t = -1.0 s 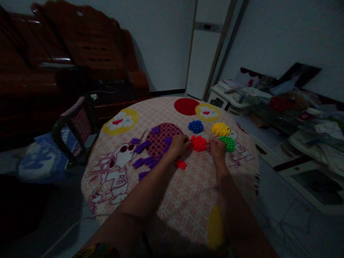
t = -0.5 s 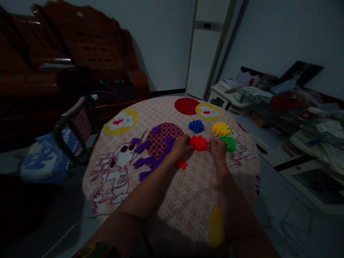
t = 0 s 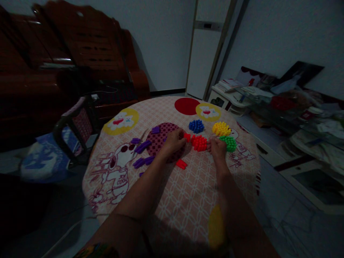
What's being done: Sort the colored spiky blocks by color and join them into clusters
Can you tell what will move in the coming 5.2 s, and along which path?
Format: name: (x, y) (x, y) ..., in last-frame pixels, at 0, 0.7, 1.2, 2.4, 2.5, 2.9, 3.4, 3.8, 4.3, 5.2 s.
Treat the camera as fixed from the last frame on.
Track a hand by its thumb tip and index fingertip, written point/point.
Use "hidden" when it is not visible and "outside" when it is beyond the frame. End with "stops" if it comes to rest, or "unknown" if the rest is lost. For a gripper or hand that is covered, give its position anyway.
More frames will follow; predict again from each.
red spiky block: (187, 137) (192, 142) (192, 142) hidden hidden hidden hidden hidden hidden hidden
red spiky block: (182, 164) (182, 164) (182, 164) (182, 164) (182, 164) (183, 163) (195, 144) hidden hidden hidden
left hand: (184, 139)/(186, 137) (194, 146)/(192, 143) (192, 149)/(191, 146) (180, 156)/(183, 154) (181, 165)/(185, 161) (186, 165)/(186, 163) (194, 149)/(193, 148) (194, 148)/(193, 146) (157, 131)/(158, 129) (146, 138)/(144, 134)
right hand: (211, 138)/(208, 143) (211, 138)/(208, 144) (211, 138)/(208, 144) (211, 138)/(208, 144) (211, 138)/(208, 143) (211, 138)/(208, 143) (210, 138)/(208, 144) (211, 138)/(208, 144) (211, 138)/(208, 144) (194, 141)/(192, 149)

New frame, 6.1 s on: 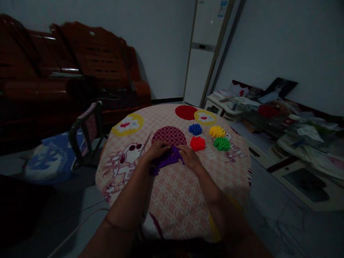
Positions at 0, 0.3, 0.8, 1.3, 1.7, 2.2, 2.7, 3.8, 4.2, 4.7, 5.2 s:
purple spiky block: hidden (184, 159) (199, 156) (206, 155) stops
purple spiky block: hidden hidden hidden hidden (181, 154) (182, 153) (197, 156) (204, 159) (204, 159) (204, 159) hidden
purple spiky block: hidden hidden hidden hidden hidden hidden (176, 150) (176, 150) (178, 148) (187, 149) (201, 156)
left hand: (171, 148)/(172, 149) (166, 145)/(168, 144) (156, 144)/(159, 143) (153, 152)/(154, 152) (172, 149)/(172, 148) (181, 158)/(183, 153) (196, 162)/(198, 159) (197, 159)/(199, 151) (178, 153)/(177, 148) (188, 152)/(190, 145) (200, 160)/(205, 151)
right hand: (180, 151)/(174, 148) (181, 163)/(180, 155) (198, 159)/(196, 155) (205, 158)/(206, 155) (204, 159)/(205, 156) (204, 159)/(205, 156) (205, 159)/(205, 153) (210, 160)/(207, 152) (210, 159)/(206, 153) stops

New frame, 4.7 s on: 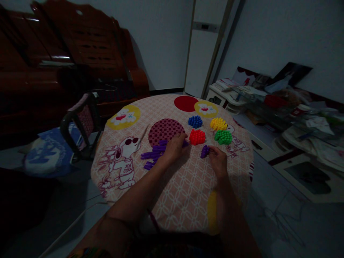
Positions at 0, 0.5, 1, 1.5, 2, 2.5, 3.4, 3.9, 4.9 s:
purple spiky block: (185, 143) (200, 150) (201, 150) hidden hidden hidden hidden hidden hidden
purple spiky block: hidden hidden hidden hidden hidden (182, 145) (189, 157) stops
purple spiky block: hidden hidden hidden hidden hidden hidden (179, 147) (197, 147) hidden
left hand: (186, 147)/(188, 139) (199, 155)/(204, 145) (198, 156)/(203, 148) (159, 147)/(159, 142) (163, 149)/(164, 147) (178, 145)/(175, 143) (178, 151)/(180, 149) (197, 152)/(201, 145) (169, 157)/(171, 153)

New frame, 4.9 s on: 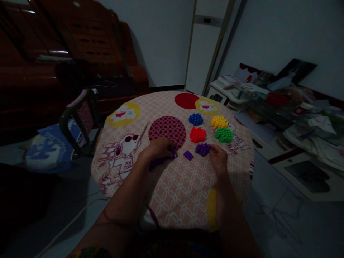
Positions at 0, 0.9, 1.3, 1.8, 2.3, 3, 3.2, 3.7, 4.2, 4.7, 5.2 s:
purple spiky block: (167, 155) (167, 155) (167, 155) (167, 155) (167, 155) (167, 155) (167, 155) (167, 155) (167, 155) (167, 155) (179, 154)
left hand: (170, 155)/(171, 151) (199, 153)/(200, 154) (191, 146)/(193, 146) (187, 157)/(190, 151) (192, 159)/(191, 155) (207, 155)/(206, 153) (210, 153)/(210, 151) (211, 155)/(210, 150) (164, 140)/(163, 140) (145, 159)/(147, 149) (164, 148)/(167, 140)

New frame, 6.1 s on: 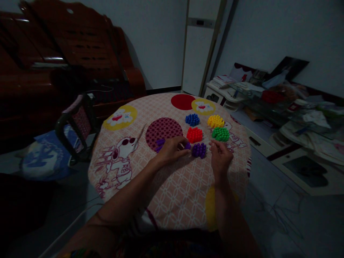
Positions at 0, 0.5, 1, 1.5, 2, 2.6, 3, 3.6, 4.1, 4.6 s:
purple spiky block: (176, 155) (176, 155) (176, 155) (176, 152) (186, 153) (196, 155) (196, 158) (196, 159) hidden hidden
purple spiky block: (187, 146) (207, 146) hidden hidden hidden hidden hidden hidden hidden hidden
left hand: (189, 151)/(188, 147) (193, 150)/(194, 143) (174, 140)/(176, 139) (181, 156)/(177, 153) (188, 155)/(189, 154) (197, 162)/(196, 157) (194, 162)/(195, 160) (193, 164)/(192, 164) (190, 158)/(190, 158) (175, 164)/(174, 159)
right hand: (213, 145)/(210, 142) (210, 147)/(209, 151) (208, 148)/(208, 154) (217, 147)/(213, 155) (217, 148)/(213, 153) (196, 158)/(195, 159) (198, 160)/(197, 163) (197, 158)/(202, 164) (201, 159)/(203, 164) (201, 158)/(204, 162)

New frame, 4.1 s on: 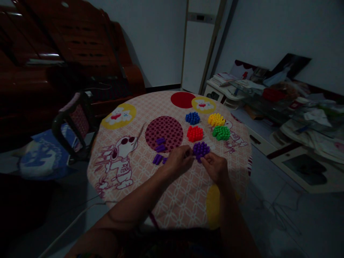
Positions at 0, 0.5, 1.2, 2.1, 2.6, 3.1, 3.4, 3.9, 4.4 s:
purple spiky block: (165, 160) (169, 157) (175, 153) (211, 152) (207, 155) hidden hidden hidden hidden
purple spiky block: (157, 159) (157, 159) (157, 159) (157, 159) (157, 159) (157, 159) (157, 159) (158, 158) (177, 150)
left hand: (190, 157)/(190, 157) (175, 163)/(174, 158) (178, 160)/(178, 156) (192, 156)/(189, 154) (191, 154)/(188, 154) (169, 138)/(166, 139) (156, 136)/(155, 137) (157, 163)/(157, 157) (177, 155)/(182, 147)
right hand: (201, 158)/(204, 163) (202, 157)/(204, 161) (208, 153)/(208, 157) (211, 155)/(212, 152) (209, 154)/(208, 157) (212, 151)/(210, 156) stops

